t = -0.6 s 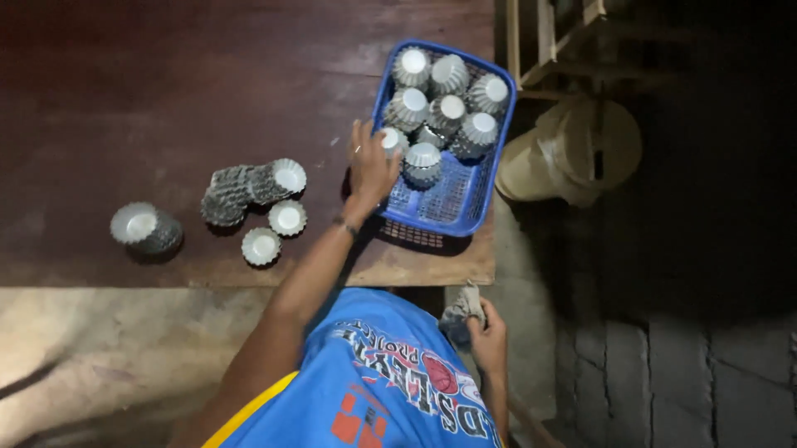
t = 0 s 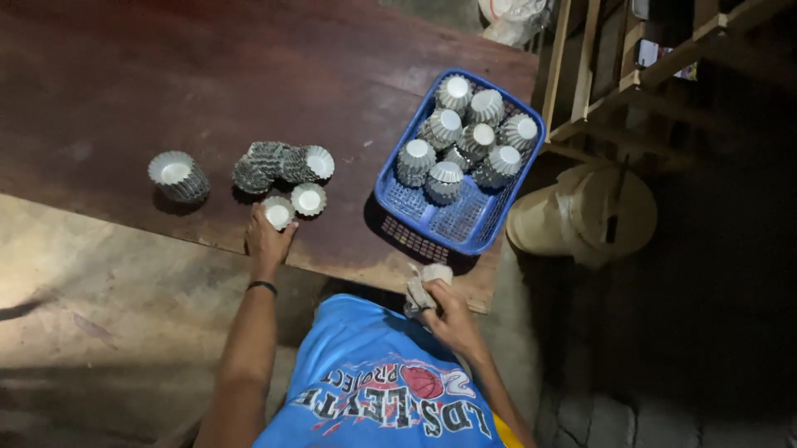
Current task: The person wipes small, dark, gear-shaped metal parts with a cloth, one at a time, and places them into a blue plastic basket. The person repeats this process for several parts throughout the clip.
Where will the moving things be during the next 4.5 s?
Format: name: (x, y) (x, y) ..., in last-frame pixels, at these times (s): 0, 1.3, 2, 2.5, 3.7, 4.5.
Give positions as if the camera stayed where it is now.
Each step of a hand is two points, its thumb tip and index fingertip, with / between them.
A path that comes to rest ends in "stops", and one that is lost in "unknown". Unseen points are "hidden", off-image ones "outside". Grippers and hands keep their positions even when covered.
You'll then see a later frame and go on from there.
small fluted metal mold: (278, 214) (233, 208) (213, 243) (241, 253) (221, 245) (204, 256)
beige wiping cloth: (426, 286) (338, 301) (254, 252) (242, 266) (238, 267) (238, 254)
left hand: (299, 221)/(262, 203) (246, 226)/(250, 219) (200, 216)/(240, 203) (235, 231)/(267, 224) (212, 220)/(244, 214) (200, 232)/(235, 217)
right hand: (425, 307)/(415, 288) (346, 301)/(346, 287) (251, 296)/(258, 260) (245, 285)/(231, 259) (245, 295)/(222, 249) (232, 296)/(226, 246)

